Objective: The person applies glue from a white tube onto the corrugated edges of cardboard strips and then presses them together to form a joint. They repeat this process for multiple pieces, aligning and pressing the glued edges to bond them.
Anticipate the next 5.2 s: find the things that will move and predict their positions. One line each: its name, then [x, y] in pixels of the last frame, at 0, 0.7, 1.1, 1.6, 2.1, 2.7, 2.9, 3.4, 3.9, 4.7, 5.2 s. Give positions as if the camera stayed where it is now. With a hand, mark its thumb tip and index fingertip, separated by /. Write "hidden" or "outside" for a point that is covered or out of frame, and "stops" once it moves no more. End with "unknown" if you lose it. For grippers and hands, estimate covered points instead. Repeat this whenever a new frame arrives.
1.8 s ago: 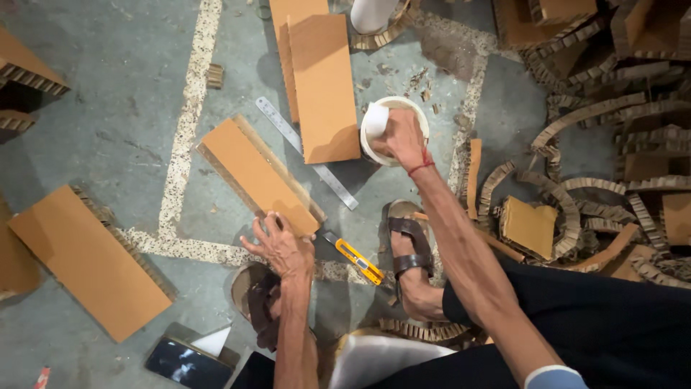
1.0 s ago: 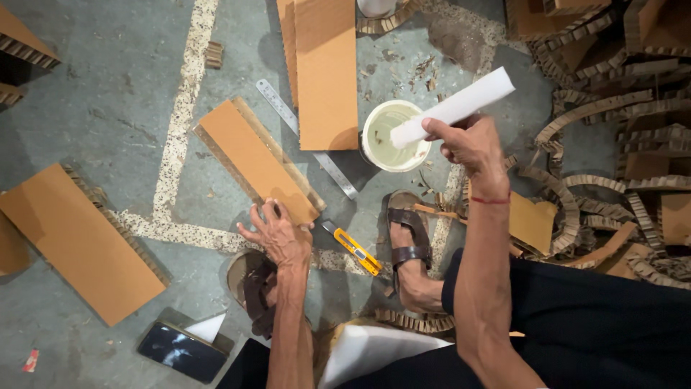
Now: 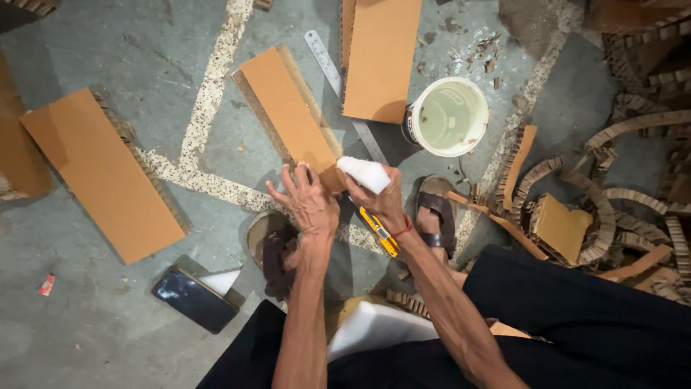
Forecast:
white foam glue applicator: [364, 173] [324, 103] [323, 112] [352, 156] [372, 163] [353, 139] [348, 137] [377, 154] [352, 150] [337, 179] [348, 169]
narrow cardboard strip with edge flaps: [289, 119] [287, 124] [286, 126] [290, 130] [295, 125] [287, 112] [286, 111] [273, 114] [276, 113] [307, 109] [312, 110]
left hand: [335, 196]/[309, 165] [331, 200]/[305, 170] [332, 199]/[303, 168] [324, 205]/[304, 173] [326, 205]/[303, 168] [309, 198]/[289, 173] [307, 198]/[289, 175] [298, 200]/[284, 182] [300, 204]/[286, 182] [300, 194]/[292, 179] [300, 194]/[293, 180]
right hand: [347, 178]/[349, 166] [309, 118]/[312, 111] [323, 139]/[333, 132] [349, 181]/[362, 181] [365, 191]/[373, 183] [336, 156]/[339, 144] [335, 157]/[338, 145] [359, 187]/[362, 169] [339, 163]/[337, 160] [340, 184]/[344, 178] [344, 176]/[345, 171]

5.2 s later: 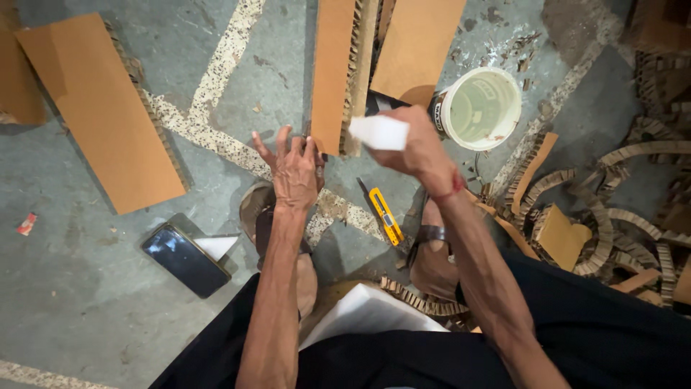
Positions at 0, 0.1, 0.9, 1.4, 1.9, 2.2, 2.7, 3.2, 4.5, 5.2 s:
white foam glue applicator: [379, 132] [365, 143] [397, 132] [415, 125] [425, 134] [581, 131] [528, 155] [512, 145] stops
narrow cardboard strip with edge flaps: [342, 67] [339, 69] [345, 70] [347, 70] [349, 68] [350, 65] [354, 57] [350, 55] [262, 65] [299, 69]
small honeycomb cardboard scrap: [532, 171] [532, 171] [532, 171] [532, 171] [532, 171] [532, 171] [532, 171] [532, 171] [532, 171] [542, 157]
left hand: [315, 154]/[310, 139] [316, 154]/[310, 141] [312, 154]/[309, 144] [314, 155]/[311, 145] [316, 156]/[312, 142] [321, 153]/[316, 140] [328, 151]/[326, 138] [322, 149]/[319, 135] [224, 120]/[284, 45] [341, 134]/[396, 61]
right hand: [370, 139]/[371, 135] [364, 152]/[365, 144] [371, 147]/[370, 135] [383, 147]/[382, 135] [397, 162]/[399, 149] [562, 125]/[550, 123] [530, 156]/[512, 151] [479, 170]/[452, 173] [365, 115]/[369, 102] [569, 154]/[584, 151]

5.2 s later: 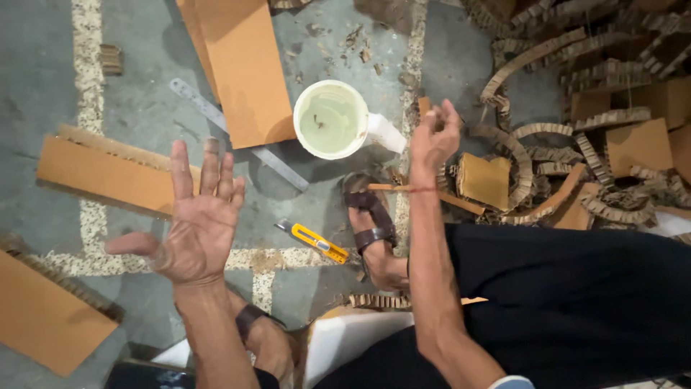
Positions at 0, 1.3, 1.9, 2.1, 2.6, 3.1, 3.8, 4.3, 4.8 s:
small honeycomb cardboard scrap: [426, 121] [219, 192] [191, 169] [259, 132] [208, 167] [233, 175] [215, 192] [277, 156] [279, 171]
left hand: [110, 250]/[184, 142] [113, 268]/[154, 160] [150, 254]/[206, 156] [111, 268]/[199, 153] [190, 251]/[231, 157] [241, 251]/[221, 159] [274, 261]/[232, 165] [225, 263]/[232, 169] [146, 204]/[111, 201]
right hand: [430, 113]/[442, 102] [214, 210]/[210, 187] [195, 188]/[193, 169] [248, 148]/[241, 142] [205, 191]/[203, 173] [233, 194]/[230, 179] [228, 207]/[223, 191] [267, 149]/[264, 150] [283, 176]/[282, 167]

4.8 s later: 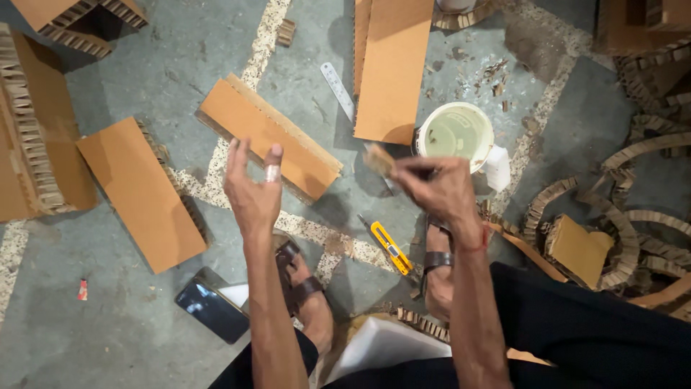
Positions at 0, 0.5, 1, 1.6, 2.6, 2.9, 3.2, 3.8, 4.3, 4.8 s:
narrow cardboard strip with edge flaps: [270, 136] [270, 136] [262, 132] [258, 137] [266, 136] [269, 131] [274, 127] [265, 105] [253, 129] [220, 135]
rectangular honeycomb cardboard panel: [393, 69] [393, 69] [390, 64] [373, 61] [361, 136] [362, 129] [362, 126] [290, 164] [297, 94] [229, 103]
small honeycomb cardboard scrap: [385, 165] [513, 217] [524, 201] stops
left hand: [280, 152]/[251, 139] [311, 183]/[268, 145] [310, 183]/[269, 150] [310, 185]/[269, 149] [312, 185]/[269, 145] [315, 185]/[272, 146] [317, 183]/[274, 145] [329, 213]/[289, 169] [312, 181]/[269, 147] [300, 189]/[263, 150]
right hand: [400, 172]/[400, 164] [535, 188]/[543, 171] [359, 119]/[394, 79] [356, 117]/[400, 68] [386, 179]/[381, 149] [380, 180]/[380, 139] [377, 181]/[381, 137] [327, 206]/[309, 192] [339, 159]/[344, 120] [300, 143]/[274, 97]

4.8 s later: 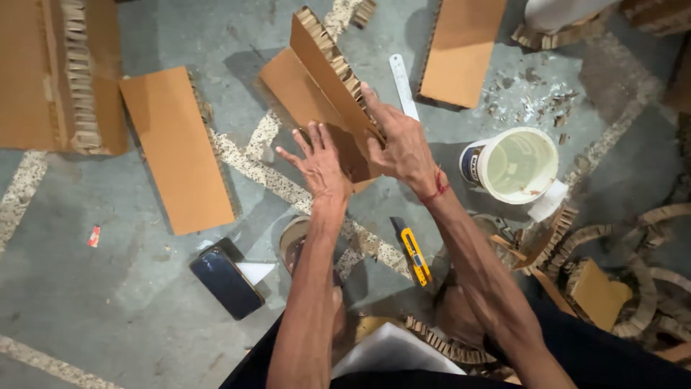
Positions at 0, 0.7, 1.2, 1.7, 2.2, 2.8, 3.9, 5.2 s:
narrow cardboard strip with edge flaps: [318, 117] [307, 120] [308, 122] [307, 120] [302, 115] [295, 112] [309, 120] [314, 116]
rectangular honeycomb cardboard panel: [340, 84] [327, 83] [327, 86] [326, 88] [323, 86] [320, 86] [324, 89] [326, 88]
right hand: [373, 135]/[366, 81] [364, 134]/[351, 81] [365, 137]/[351, 85] [362, 141]/[348, 91] [360, 139]/[345, 89] [354, 138]/[337, 92] [358, 141]/[342, 93] [357, 140]/[344, 91]

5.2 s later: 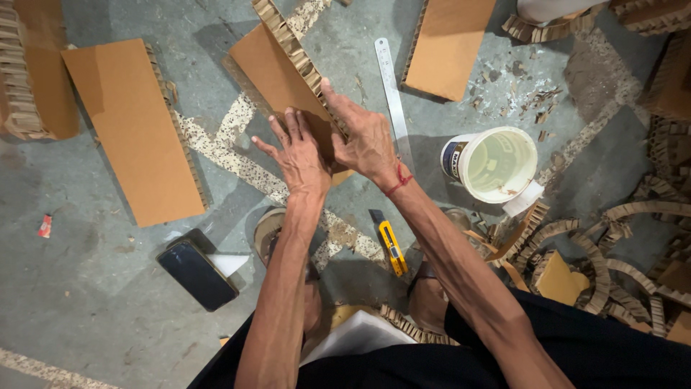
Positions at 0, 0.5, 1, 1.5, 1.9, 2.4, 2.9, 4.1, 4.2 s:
rectangular honeycomb cardboard panel: [135, 131] [135, 131] [135, 131] [149, 133] [172, 121] [237, 120] [250, 116] [248, 136] [250, 135]
left hand: [332, 161]/[293, 112] [331, 166]/[303, 114] [210, 161]/[138, 168] [195, 176]/[140, 179] [191, 172]/[144, 170] [247, 152]/[216, 153] [274, 153]/[241, 157] [280, 166]/[234, 154] [282, 165]/[235, 153]

